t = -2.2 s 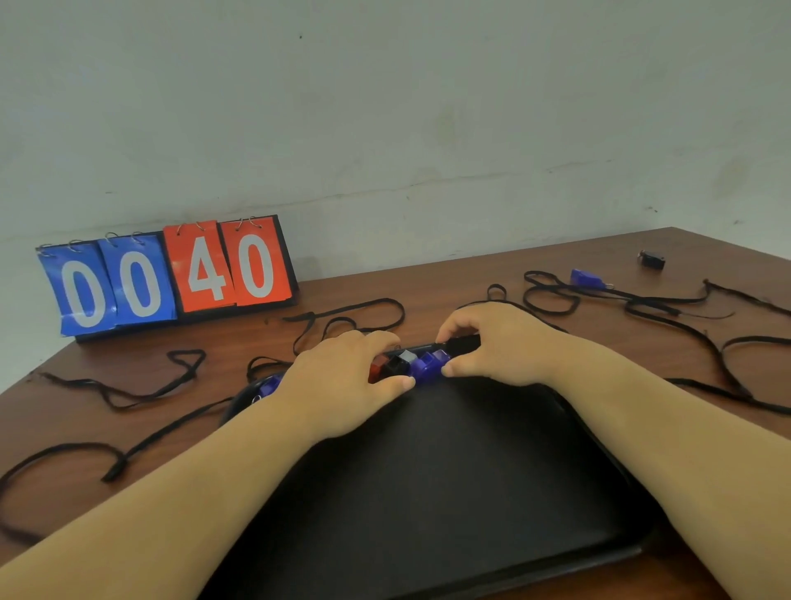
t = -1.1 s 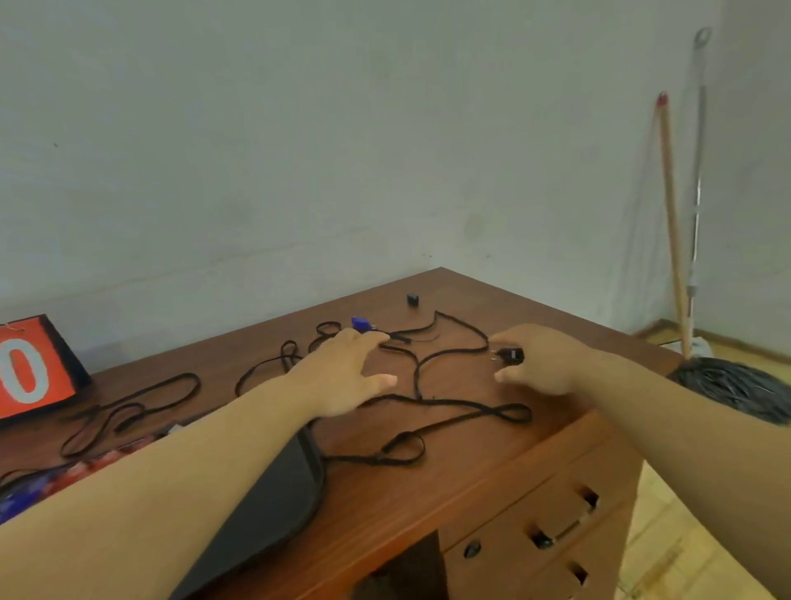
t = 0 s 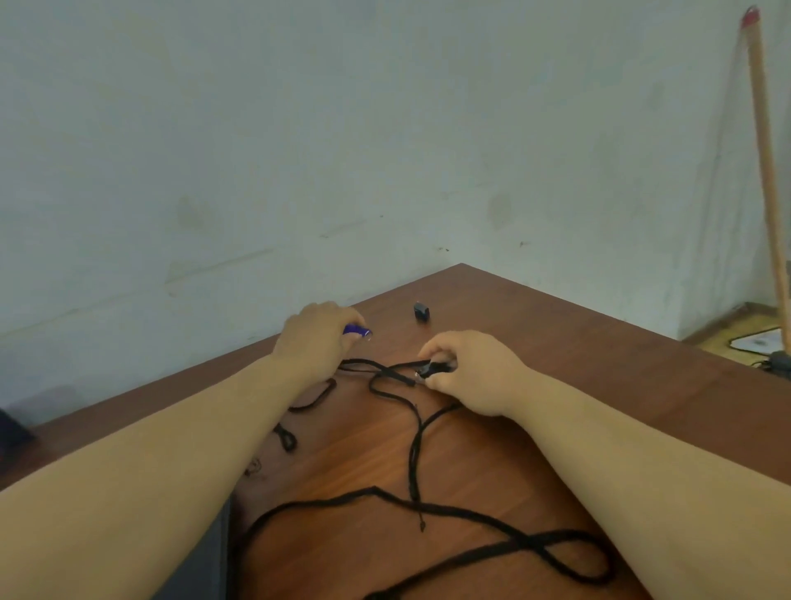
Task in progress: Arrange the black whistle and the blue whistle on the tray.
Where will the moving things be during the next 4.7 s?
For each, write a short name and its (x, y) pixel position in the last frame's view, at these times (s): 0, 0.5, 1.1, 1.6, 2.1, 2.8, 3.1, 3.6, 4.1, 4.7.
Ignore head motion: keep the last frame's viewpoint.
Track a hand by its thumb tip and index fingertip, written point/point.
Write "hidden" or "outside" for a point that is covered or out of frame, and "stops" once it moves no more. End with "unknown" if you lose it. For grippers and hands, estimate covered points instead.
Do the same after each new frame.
black whistle with grey tip: (435, 369) (391, 384) outside outside stops
blue whistle: (355, 330) (195, 419) outside outside outside outside outside (129, 556) (118, 549) (115, 545)
left hand: (359, 330)/(364, 326) (176, 435)/(199, 420) outside outside outside outside outside outside/(72, 503) (41, 593)/(79, 503) (41, 581)/(80, 505)
right hand: (425, 377)/(417, 353) (382, 396)/(370, 379) outside outside outside outside outside (120, 566)/(123, 541) (108, 553)/(116, 531) (115, 545)/(122, 522)

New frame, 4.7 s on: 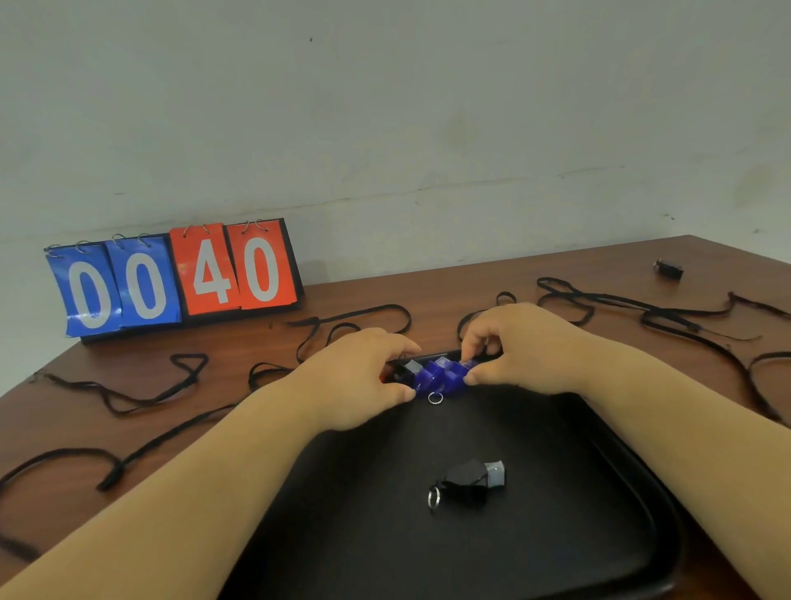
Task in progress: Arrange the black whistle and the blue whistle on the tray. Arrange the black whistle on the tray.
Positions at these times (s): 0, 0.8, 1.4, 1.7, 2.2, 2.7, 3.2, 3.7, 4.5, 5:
black whistle with grey tip: (472, 478) (472, 478) (473, 476) (466, 456) (460, 406) (494, 374) (489, 367) stops
left hand: (416, 383)/(425, 341) (422, 390)/(440, 348) (460, 456)/(452, 440) (452, 470)/(455, 444) (445, 409)/(446, 396) (430, 387)/(437, 336) (428, 388)/(428, 339) (428, 389)/(428, 339) (469, 355)/(460, 307) (656, 307)/(646, 273)
right hand: (464, 376)/(463, 362) (459, 375)/(452, 357) (490, 454)/(483, 432) (480, 450)/(485, 442) (473, 417)/(474, 391) (497, 388)/(493, 360) (488, 381)/(480, 355) (487, 374)/(479, 332) (554, 331)/(543, 295) (719, 270)/(701, 244)

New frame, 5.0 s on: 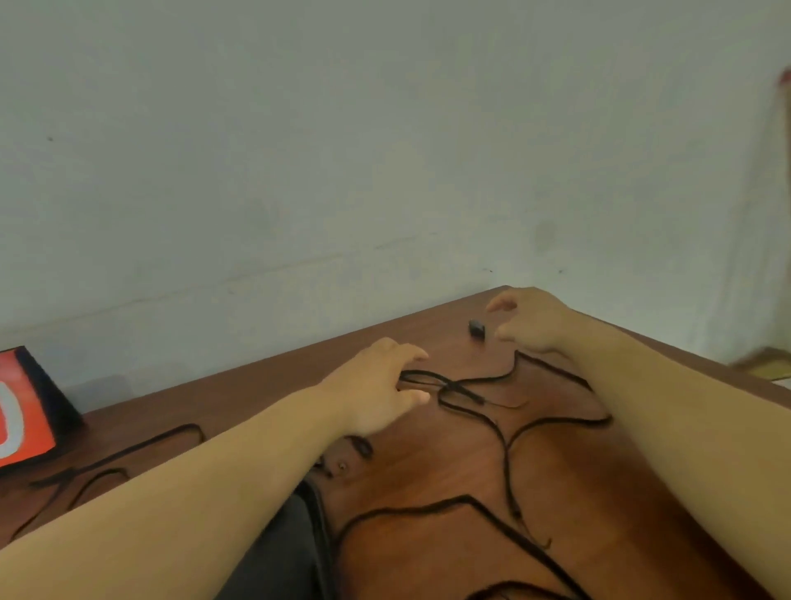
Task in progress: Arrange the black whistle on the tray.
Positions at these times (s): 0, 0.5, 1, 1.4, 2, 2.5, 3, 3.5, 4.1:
black whistle: (476, 329) (492, 327) (463, 260) (446, 229) outside (224, 571) (268, 524) (275, 510) (274, 505)
black lanyard: (544, 366) (507, 368) (448, 300) (341, 228) outside outside outside stops
left hand: (432, 392)/(430, 352) (479, 367)/(481, 375) (428, 236)/(439, 245) (309, 73)/(326, 83) outside outside (251, 559)/(249, 481) (264, 538)/(252, 470) (259, 528)/(262, 477)
right hand: (499, 334)/(486, 309) (496, 328)/(485, 322) (469, 267)/(464, 258) (458, 242)/(451, 230) (222, 554)/(207, 547) (258, 568)/(243, 541) (285, 535)/(271, 502) (277, 517)/(272, 490) (282, 501)/(277, 476)

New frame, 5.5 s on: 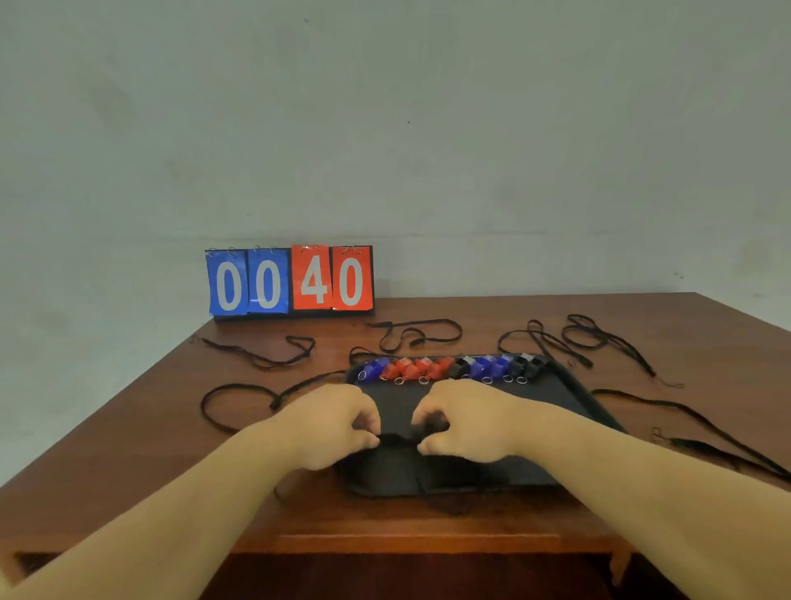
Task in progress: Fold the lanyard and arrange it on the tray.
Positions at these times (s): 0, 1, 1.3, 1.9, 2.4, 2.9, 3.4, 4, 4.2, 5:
black lanyard: (395, 440) (383, 349) (371, 347) (397, 430) (407, 444) (412, 449) (412, 446) (414, 452) (429, 393) (425, 457)
left hand: (377, 440)/(379, 436) (282, 333)/(290, 336) (260, 313)/(271, 305) (364, 327)/(376, 315) (430, 335)/(443, 335) (443, 352)/(460, 355) (433, 328)/(440, 331) (443, 354)/(448, 350) (404, 359)/(407, 347) (372, 457)/(377, 463)
right hand: (417, 441)/(410, 420) (488, 367)/(486, 369) (498, 382)/(492, 382) (473, 396)/(466, 383) (460, 368)/(449, 307) (465, 370)/(461, 355) (474, 372)/(467, 331) (472, 363)/(478, 354) (493, 354)/(502, 349) (493, 446)/(494, 449)

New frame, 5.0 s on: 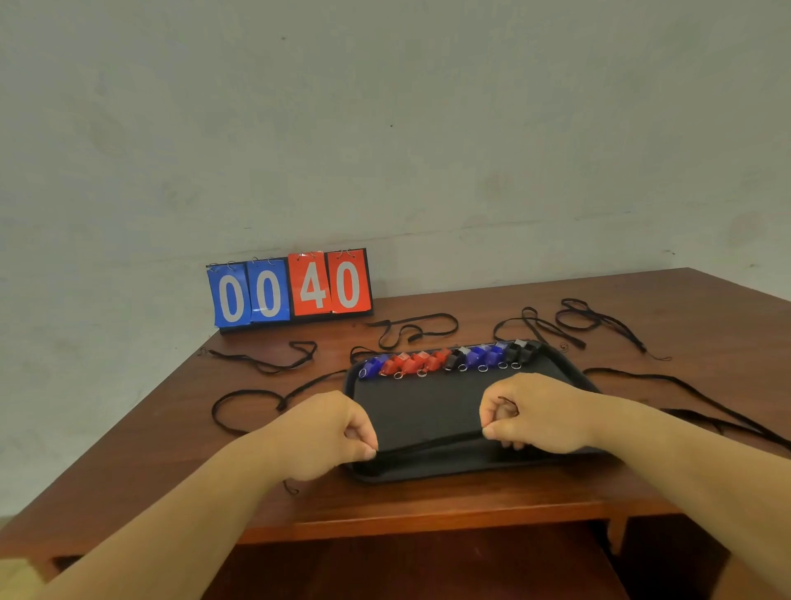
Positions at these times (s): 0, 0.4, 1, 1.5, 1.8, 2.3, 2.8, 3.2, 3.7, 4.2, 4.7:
black lanyard: (428, 445) (424, 454) (429, 458) (428, 462) (435, 462) stops
black lanyard: (279, 400) (279, 400) (279, 400) (279, 400) (279, 400) (279, 400) (275, 446) (281, 436) (306, 410) (344, 412) (442, 391)
left hand: (373, 447)/(379, 452) (364, 445)/(369, 457) (388, 475)/(386, 460) (386, 476)/(388, 462) (385, 475)/(389, 458) (274, 451)/(285, 418) (249, 450)/(262, 436) (249, 452)/(261, 441) (239, 444)/(242, 452) (259, 369)/(267, 366) (428, 308)/(445, 304)
right hand: (487, 428)/(489, 431) (481, 441)/(482, 447) (475, 447)/(484, 456) (468, 450)/(471, 453) (446, 430)/(453, 431) (333, 438)/(331, 426) (273, 456)/(283, 456) (295, 423)/(287, 422) (423, 370)/(405, 369) (478, 340)/(456, 351) (509, 322)/(497, 320)

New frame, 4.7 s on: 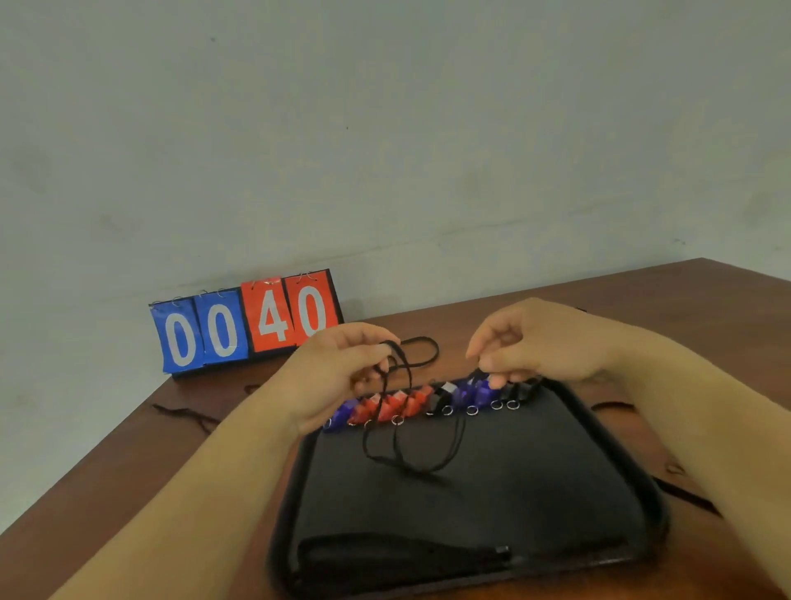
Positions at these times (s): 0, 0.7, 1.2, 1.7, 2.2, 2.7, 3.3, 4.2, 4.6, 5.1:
black lanyard: (410, 452) (406, 335) (375, 338) (387, 370) (403, 385) (403, 407) (393, 446) (401, 479) (415, 515) (416, 538)
left hand: (381, 350)/(401, 345) (402, 339)/(403, 370) (344, 313)/(355, 320) (364, 320)/(374, 315) (381, 323)/(391, 320) (342, 379)/(353, 371) (336, 444)/(341, 447) (372, 452)/(387, 442) (374, 510)/(376, 505) (358, 519)/(359, 522)
right hand: (485, 363)/(470, 360) (452, 315)/(449, 305) (451, 392)/(441, 373) (445, 429)/(418, 398) (442, 441)/(424, 442) (459, 414)/(454, 420) (460, 444)/(453, 438) (444, 443)/(440, 452) (460, 497)/(448, 500) (472, 515)/(454, 517)

